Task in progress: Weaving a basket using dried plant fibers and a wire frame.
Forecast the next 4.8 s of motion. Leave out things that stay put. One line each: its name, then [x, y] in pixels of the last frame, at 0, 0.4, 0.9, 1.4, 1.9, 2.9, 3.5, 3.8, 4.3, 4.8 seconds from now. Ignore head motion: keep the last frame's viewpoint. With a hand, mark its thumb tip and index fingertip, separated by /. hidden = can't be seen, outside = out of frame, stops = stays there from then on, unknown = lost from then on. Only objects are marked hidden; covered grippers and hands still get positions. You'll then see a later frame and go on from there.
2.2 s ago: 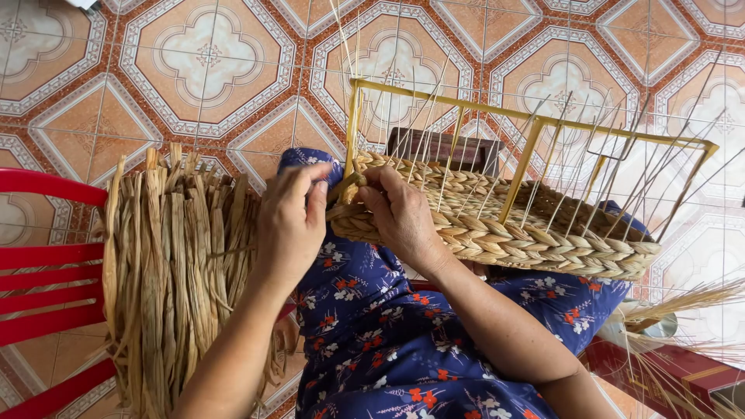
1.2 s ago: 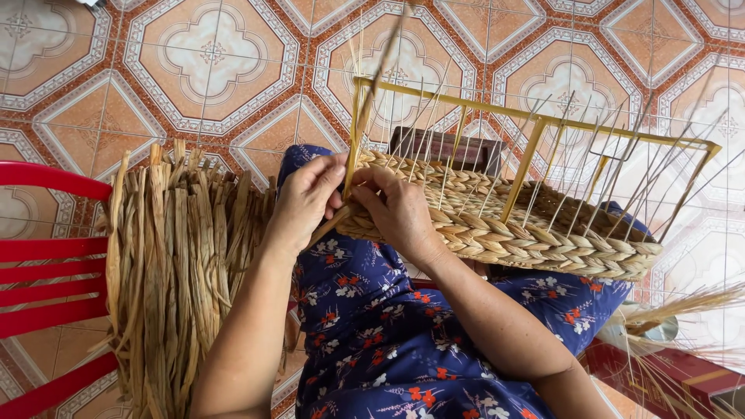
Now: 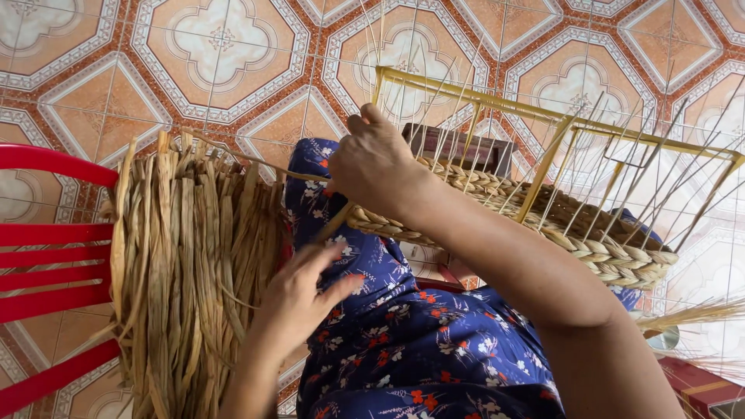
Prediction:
long pale dried fiber strand: hidden hidden hidden hidden hidden hidden hidden hidden [201, 236] [385, 234]
left hand: [355, 280]/[348, 263] [345, 211]/[337, 197] [353, 182]/[348, 166] [344, 187]/[358, 181] [349, 191]/[360, 193] [368, 193]/[377, 192] [393, 209]/[401, 197] [379, 185]/[390, 186] [226, 224]/[213, 220] [370, 236]/[375, 225]
right hand: [344, 186]/[370, 178] [331, 181]/[344, 166] [332, 191]/[330, 188] [389, 177]/[383, 146] [412, 189]/[409, 185] [395, 195]/[389, 181] [417, 215]/[427, 189] [439, 221]/[470, 223] [544, 234]/[541, 217] [431, 251]/[426, 207]

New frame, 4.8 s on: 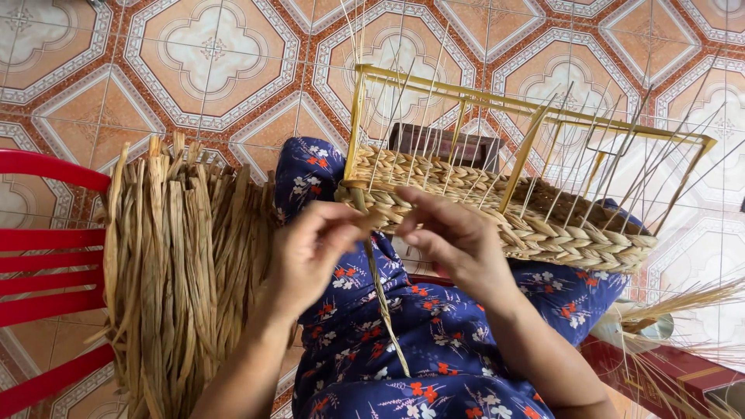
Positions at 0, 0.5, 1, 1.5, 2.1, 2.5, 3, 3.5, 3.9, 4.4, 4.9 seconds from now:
long pale dried fiber strand: [367, 223] [594, 337] [497, 203] [525, 210] [530, 244] [461, 270] [467, 263] [466, 207] [537, 214] [521, 219] [455, 219]
left hand: [352, 226]/[357, 215] [373, 186]/[369, 169] [366, 192]/[358, 183] [367, 190]/[359, 185] [379, 186]/[385, 178] [394, 184]/[393, 183] [372, 174]/[371, 167] [408, 205]/[408, 201] [401, 197]/[399, 188] [391, 186]/[401, 173] [416, 187]/[423, 190]
right hand: [411, 237]/[406, 195] [626, 246]/[611, 239] [401, 192]/[407, 185] [375, 191]/[387, 182] [414, 182]/[409, 149] [419, 197]/[428, 167] [453, 219]/[465, 200] [455, 209]/[459, 194] [426, 194]/[422, 158] [463, 182]/[463, 182] [449, 231]/[463, 201]

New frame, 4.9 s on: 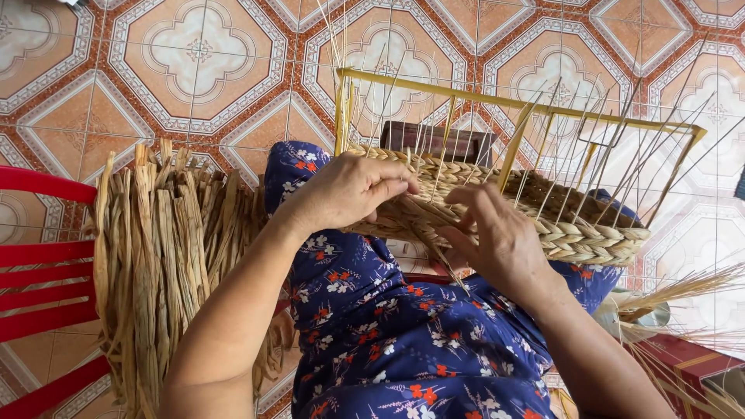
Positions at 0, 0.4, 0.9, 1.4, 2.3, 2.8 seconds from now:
woven basket on yellow wire frame: [489, 184] [488, 183] [492, 185] [492, 186] [505, 188] [497, 207]
long pale dried fiber strand: [448, 221] [443, 207] [427, 213] [413, 206] [464, 286] [464, 286]
left hand: [407, 191]/[415, 193] [400, 191]/[391, 171] [408, 200]/[413, 202] [397, 199]/[396, 200] [366, 188]/[370, 172] [367, 214]/[363, 183]
right hand: [443, 234]/[456, 203] [416, 256]/[434, 233] [445, 231]/[444, 223] [428, 198]/[427, 191] [603, 225]/[601, 215] [719, 308]/[715, 298]

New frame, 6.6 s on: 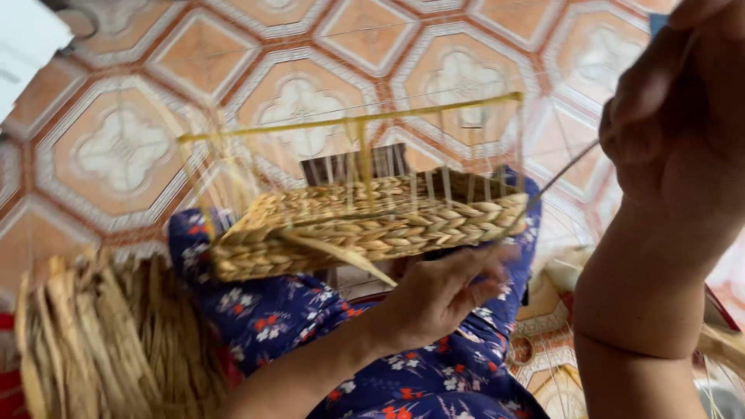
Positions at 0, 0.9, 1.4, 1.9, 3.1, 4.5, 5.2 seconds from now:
woven basket on yellow wire frame: [363, 192] [424, 181] [424, 183] [429, 183] stops
long pale dried fiber strand: [343, 256] [431, 273] [427, 277] [432, 277] [455, 209] [453, 193] [433, 217]
thin pale stick: hidden [455, 108] [371, 115] [358, 128] [363, 163] [304, 144] [388, 163]
left hand: [493, 299]/[491, 232] [366, 221]/[364, 210] [339, 210]/[342, 176] [364, 188]/[357, 183] [378, 214]/[383, 204] [371, 215]/[367, 207] [385, 209]/[391, 207]

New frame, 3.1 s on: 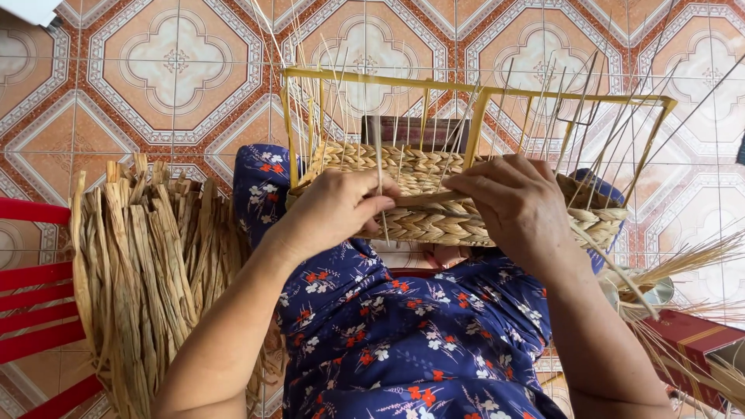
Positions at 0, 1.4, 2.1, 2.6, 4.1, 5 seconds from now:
long pale dried fiber strand: [477, 201] [472, 184] [445, 208] [511, 233] [481, 276] [481, 276]
thin pale stick: [378, 145] [318, 119] [404, 148] [404, 111] [389, 122] [389, 122]
left hand: [392, 201]/[397, 190] [385, 200]/[382, 192] [399, 196]/[405, 194] [406, 182]/[402, 167] [293, 188]/[297, 181] [173, 263]/[164, 266]
right hand: [460, 198]/[449, 182] [417, 188]/[410, 172] [453, 215]/[461, 197] [418, 241]/[420, 214] [493, 217]/[492, 206] [568, 219]/[559, 210]

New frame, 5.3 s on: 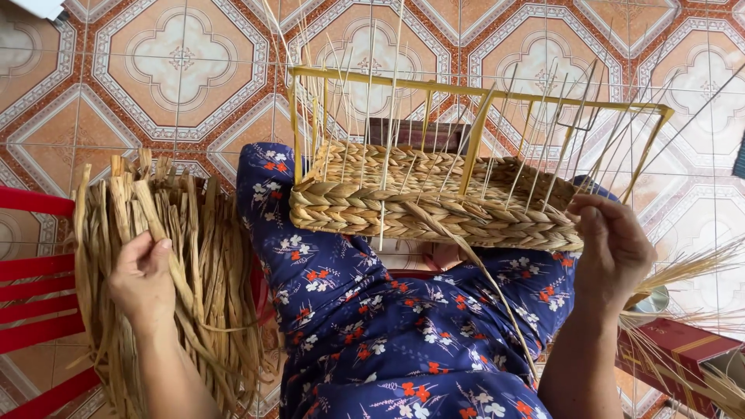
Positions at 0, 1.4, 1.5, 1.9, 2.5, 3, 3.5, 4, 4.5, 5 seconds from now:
long pale dried fiber strand: [485, 274] [485, 274] [485, 274] [484, 240] hidden hidden hidden hidden hidden hidden
long tan dried fiber strand: [175, 270] [539, 215] [542, 216] [531, 217] [485, 211] [526, 220] [541, 195] [527, 226] [500, 198] [539, 234]
left hand: [168, 246]/[151, 240] [435, 192]/[430, 177] [429, 192]/[424, 184] [411, 210]/[412, 197] [435, 194]/[434, 189] [429, 191]/[430, 184] [439, 190]/[443, 191] [430, 172]/[427, 162] [461, 202]/[448, 200] [445, 189]/[434, 192]
right hand: [587, 209]/[579, 205] [468, 197]/[475, 186] [463, 189]/[469, 180] [430, 196]/[435, 180] [475, 216]/[476, 208] [461, 175]/[462, 160] [503, 199]/[511, 171] [461, 249]/[486, 187] [494, 212]/[503, 191] [461, 178]/[464, 159]

